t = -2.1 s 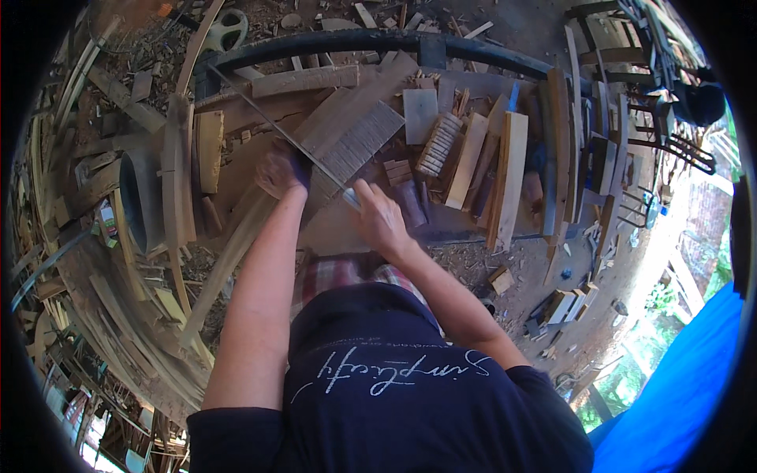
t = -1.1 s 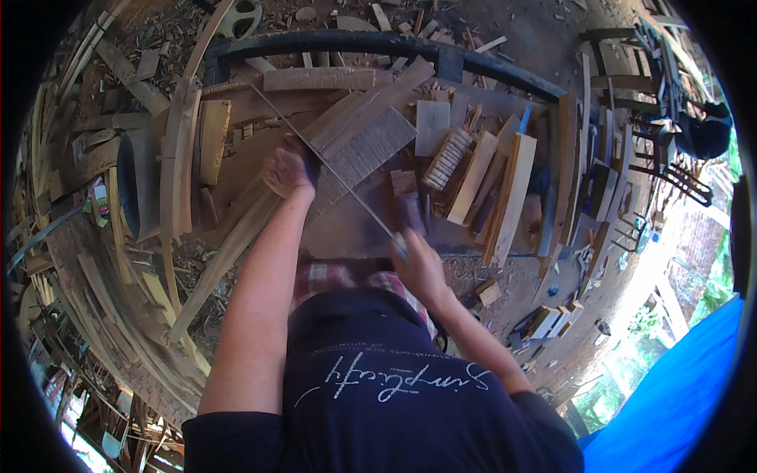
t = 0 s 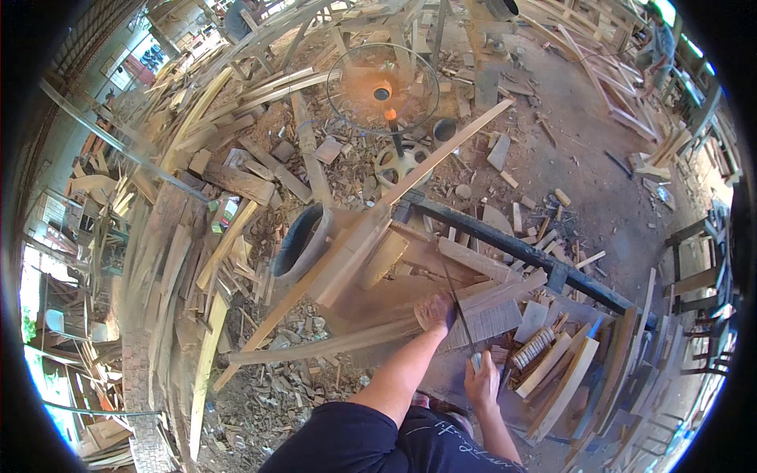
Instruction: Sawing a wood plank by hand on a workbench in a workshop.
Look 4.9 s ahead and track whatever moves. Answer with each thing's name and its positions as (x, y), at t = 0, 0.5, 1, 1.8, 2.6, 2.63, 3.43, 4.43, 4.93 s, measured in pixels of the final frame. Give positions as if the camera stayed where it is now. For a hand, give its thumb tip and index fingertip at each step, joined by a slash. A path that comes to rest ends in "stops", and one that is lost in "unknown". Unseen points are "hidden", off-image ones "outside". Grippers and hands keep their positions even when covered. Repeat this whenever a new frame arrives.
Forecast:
hand saw: (462, 319) (466, 329) (468, 338) (457, 312) (455, 307) (457, 310) (460, 319) (465, 330) (458, 315)
long wooden plank: (396, 328) (395, 329) (397, 327) (409, 318) stops
right hand: (472, 375)/(483, 370) (474, 377)/(483, 374) (474, 377)/(485, 376) (467, 360)/(478, 358) (469, 364)/(477, 362) (468, 363)/(477, 362) (466, 375)/(476, 374) (467, 374)/(477, 374) (461, 360)/(471, 358)

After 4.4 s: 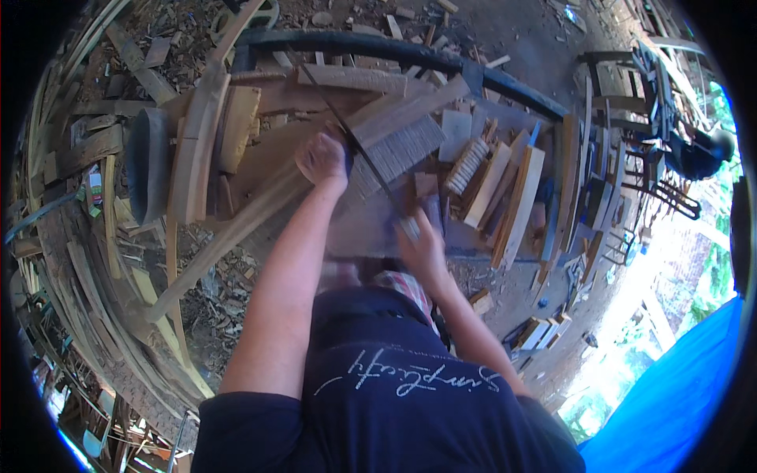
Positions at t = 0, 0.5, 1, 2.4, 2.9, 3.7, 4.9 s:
hand saw: (373, 169) (356, 152) (353, 154) (352, 148) (357, 159) (365, 151) (380, 145)
left hand: (326, 131)/(322, 145) (323, 123)/(328, 140) (317, 123)/(316, 142) (311, 131)/(311, 148) (312, 129)/(317, 151) (327, 127)/(325, 139) (338, 116)/(337, 130)
right hand: (398, 224)/(411, 220) (382, 207)/(395, 201) (386, 209)/(397, 203) (398, 219)/(406, 208) (398, 218)/(407, 211) (391, 198)/(402, 190) (414, 203)/(426, 194)

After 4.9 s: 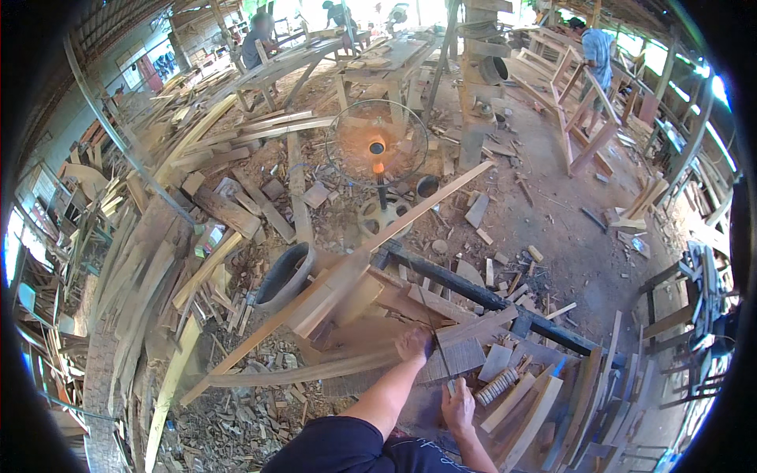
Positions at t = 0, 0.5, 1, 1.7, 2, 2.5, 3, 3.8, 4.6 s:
hand saw: (442, 355) (441, 347) (430, 346) (431, 351) (436, 364) (439, 368) (433, 356) (442, 381) (435, 371)
left hand: (424, 328)/(419, 338) (425, 329)/(421, 339) (419, 335)/(415, 346) (414, 332)/(409, 346) (421, 330)/(413, 344) (416, 334)/(415, 347) (408, 329)/(405, 346) stops
right hand: (449, 398)/(460, 395) (447, 389)/(457, 386) (435, 379)/(446, 377) (438, 394)/(449, 389) (438, 404)/(449, 403) (440, 406)/(452, 397) (440, 401)/(451, 398) (447, 425)/(460, 424) (437, 404)/(448, 402)

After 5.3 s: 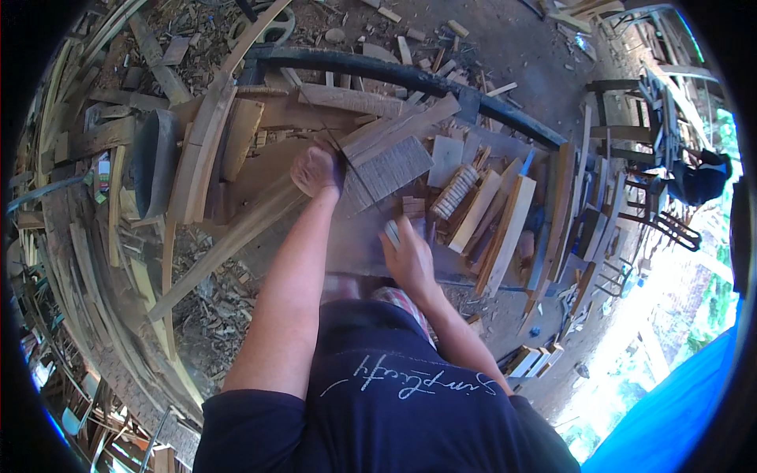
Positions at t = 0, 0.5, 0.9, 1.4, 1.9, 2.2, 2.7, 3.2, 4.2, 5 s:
hand saw: (364, 187) (359, 171) (358, 171) (361, 174) (352, 161) (351, 156) (362, 177) (355, 169) (353, 160) (370, 159)
long wooden plank: (293, 189) (287, 215) (286, 211) (288, 213) (287, 206) (289, 209) (294, 211) (299, 192) (292, 195) (288, 208)
left hand: (319, 139)/(322, 162) (329, 150)/(320, 158) (329, 147)/(327, 156) (329, 143)/(328, 155) (326, 140)/(326, 156) (328, 139)/(324, 153) (325, 152)/(329, 162) (321, 150)/(320, 160) (325, 146)/(318, 157) (355, 155)/(342, 162)
right hand: (385, 237)/(399, 232) (376, 206)/(387, 192) (378, 216)/(390, 210) (382, 218)/(393, 212) (379, 210)/(392, 202) (376, 204)/(390, 197) (381, 218)/(394, 197) (379, 222)/(392, 217) (374, 213)/(388, 208) (389, 215)/(404, 215)

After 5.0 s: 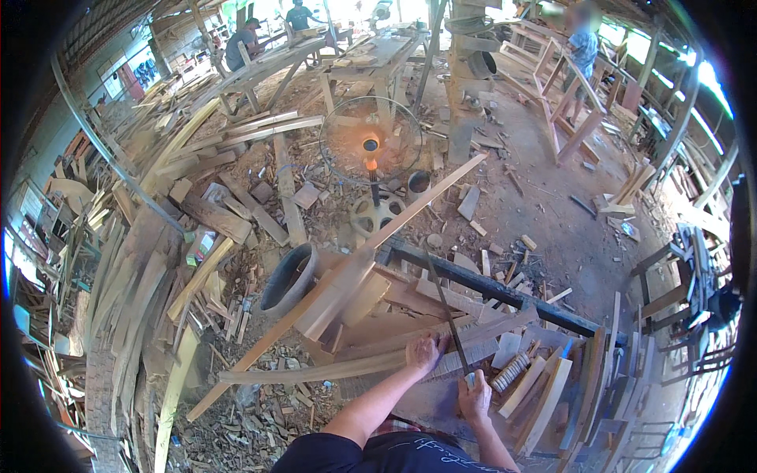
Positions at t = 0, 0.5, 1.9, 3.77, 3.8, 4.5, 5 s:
hand saw: (457, 341) (454, 334) (447, 354) (450, 358) (451, 363) (451, 365) (446, 357)
long wooden plank: (386, 361) (381, 362) (388, 338) stops
left hand: (447, 336)/(434, 340) (445, 340)/(434, 334) (429, 320)/(425, 318) stops
right hand: (461, 381)/(472, 383) (460, 377)/(471, 378) (444, 389)/(455, 387) (448, 398)/(457, 397) (448, 401)/(457, 399) (448, 398)/(460, 396) (445, 390)/(456, 388)

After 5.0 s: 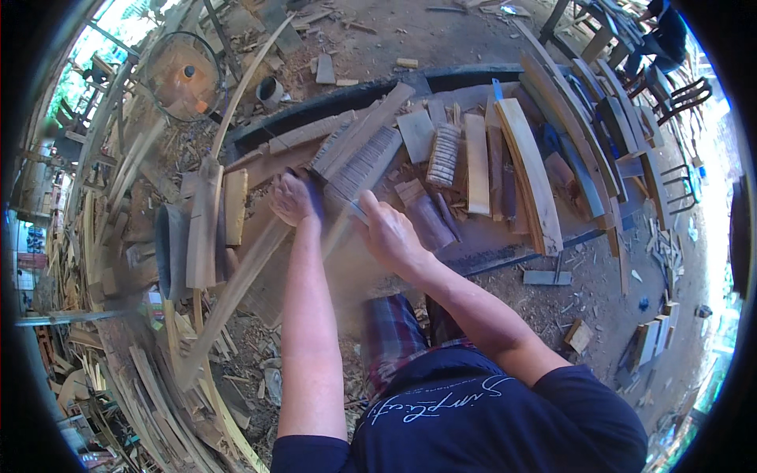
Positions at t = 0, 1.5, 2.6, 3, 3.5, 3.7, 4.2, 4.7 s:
hand saw: (328, 186) (348, 165) (346, 172) (340, 181) (329, 186) (360, 209) (365, 216) (361, 211)
long wooden plank: (278, 225) (252, 259) (256, 272) (263, 257) (281, 227) (280, 226) (280, 220) (276, 218)
left hand: (297, 171)/(294, 179) (233, 285)/(235, 283) (248, 302)/(251, 298) (248, 263)/(253, 260) (286, 178)/(286, 183) (286, 176)/(285, 185) (284, 178)/(282, 186) (276, 179)/(279, 185)
right hand: (366, 229)/(378, 216) (380, 197)/(393, 183) (383, 206)/(394, 199) (375, 214)/(389, 203) (370, 233)/(378, 220) (407, 258)/(415, 243) (397, 254)/(410, 243) (399, 253)/(407, 240)

